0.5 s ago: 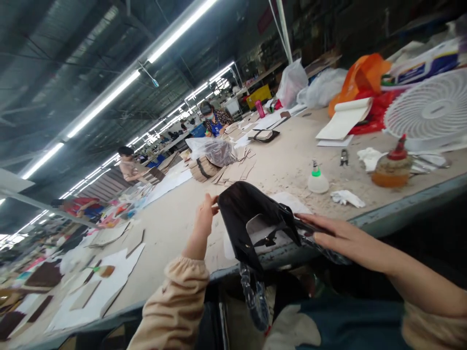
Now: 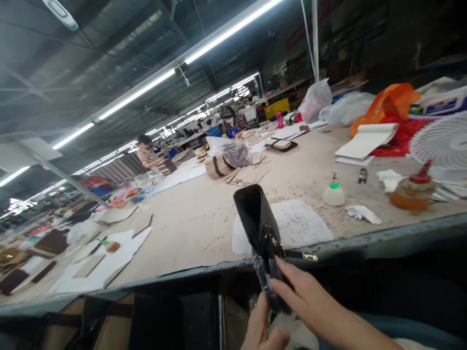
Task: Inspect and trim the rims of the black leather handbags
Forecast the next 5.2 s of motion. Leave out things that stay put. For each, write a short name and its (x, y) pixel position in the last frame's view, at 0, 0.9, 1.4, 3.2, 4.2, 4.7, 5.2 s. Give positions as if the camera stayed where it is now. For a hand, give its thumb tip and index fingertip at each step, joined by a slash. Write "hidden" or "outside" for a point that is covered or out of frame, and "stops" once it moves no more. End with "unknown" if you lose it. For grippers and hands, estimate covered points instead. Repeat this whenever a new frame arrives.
black leather handbag with gold clasp: (259, 227) (224, 240) (245, 225) hidden hidden hidden hidden
right hand: (279, 275)/(269, 252) (287, 285)/(283, 287) (322, 259)/(294, 260) unknown

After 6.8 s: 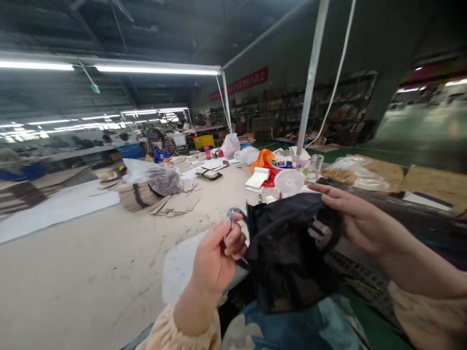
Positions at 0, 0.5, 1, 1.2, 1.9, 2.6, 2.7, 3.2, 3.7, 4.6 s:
black leather handbag with loose lining: (288, 253) (192, 259) (214, 268) (212, 266) (198, 246) (195, 250) (196, 247) (201, 244) (197, 243) (197, 244)
left hand: (231, 223)/(241, 219) (180, 207)/(193, 212) (153, 222)/(169, 225) (143, 224)/(159, 229) (170, 290)/(171, 306) (167, 276)/(174, 262) (167, 277)/(174, 264) (171, 277)/(174, 259) (174, 260)/(176, 251) (173, 253)/(175, 246)
right hand: (322, 197)/(309, 187) (230, 254)/(225, 230) (211, 259)/(204, 258) (235, 256)/(230, 256) (224, 275)/(222, 273) unknown

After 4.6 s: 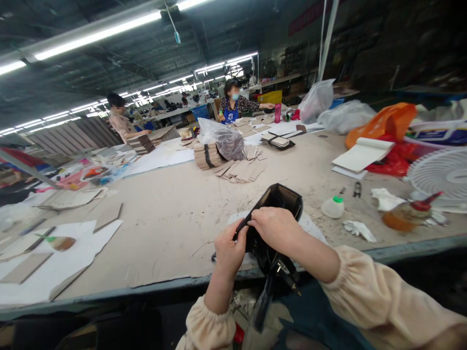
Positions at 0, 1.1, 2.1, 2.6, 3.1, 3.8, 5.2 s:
left hand: (245, 230)/(245, 222) (237, 235)/(239, 235) (241, 234)/(243, 227) (241, 234)/(243, 229) (242, 236)/(245, 231) (242, 235)/(246, 231) (247, 227)/(249, 227)
right hand: (252, 221)/(258, 224) (258, 216)/(265, 219) (255, 226)/(259, 222) (265, 206)/(264, 211) (251, 229)/(254, 230) (337, 195)/(334, 182) (261, 209)/(266, 213)

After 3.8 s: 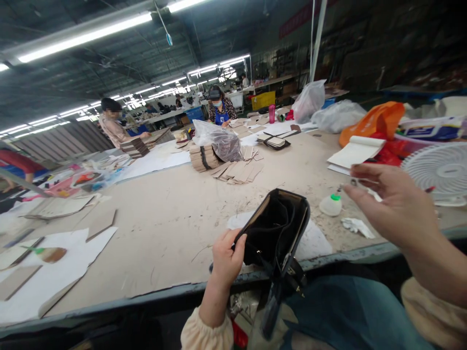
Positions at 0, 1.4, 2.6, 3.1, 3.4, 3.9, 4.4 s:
left hand: (243, 238)/(246, 233) (248, 229)/(249, 229) (247, 226)/(249, 220) (248, 226)/(250, 224) (248, 226)/(249, 226) (248, 224)/(247, 230) (248, 225)/(248, 230)
right hand: (337, 194)/(333, 180) (260, 211)/(266, 214) (268, 217)/(274, 220) (264, 210)/(270, 212) stops

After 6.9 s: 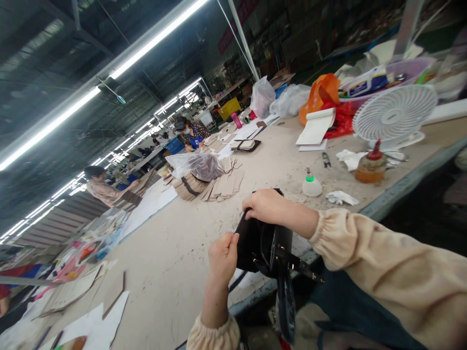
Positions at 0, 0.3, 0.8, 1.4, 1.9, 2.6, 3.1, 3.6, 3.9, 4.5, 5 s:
left hand: (235, 236)/(236, 249) (240, 227)/(238, 232) (238, 221)/(237, 233) (240, 222)/(238, 233) (246, 212)/(244, 220) (248, 212)/(246, 221) (252, 210)/(248, 217) (248, 202)/(245, 210) (246, 204)/(243, 210) (225, 227)/(231, 240) (225, 243)/(233, 261)
right hand: (247, 216)/(246, 212) (245, 216)/(248, 214) (250, 209)/(244, 203) (250, 207)/(248, 205) (252, 205)/(248, 205) (256, 199)/(256, 202) (254, 198)/(257, 203) (270, 246)/(262, 212) (283, 297)/(263, 277) (297, 220)/(274, 193) (277, 206)/(265, 197)

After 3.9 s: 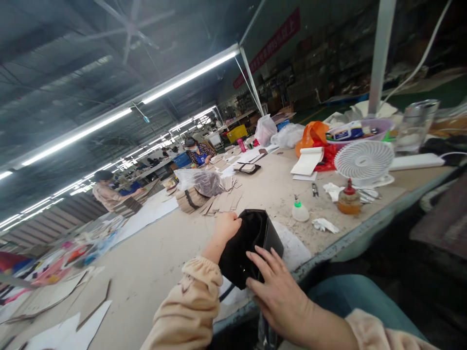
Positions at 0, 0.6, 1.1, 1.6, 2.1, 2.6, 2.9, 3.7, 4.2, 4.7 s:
left hand: (239, 220)/(236, 225) (219, 238)/(222, 250) (216, 251)/(221, 269) (231, 236)/(228, 234) (236, 228)/(234, 231) (236, 225)/(233, 232) stops
right hand: (259, 303)/(244, 282) (280, 238)/(263, 211) (264, 223)/(255, 215) (255, 227)/(250, 227) (252, 223)/(249, 223) (252, 221)/(250, 223) (252, 221)/(251, 224) (249, 220)/(251, 225) (249, 217)/(252, 224) (256, 208)/(257, 211)

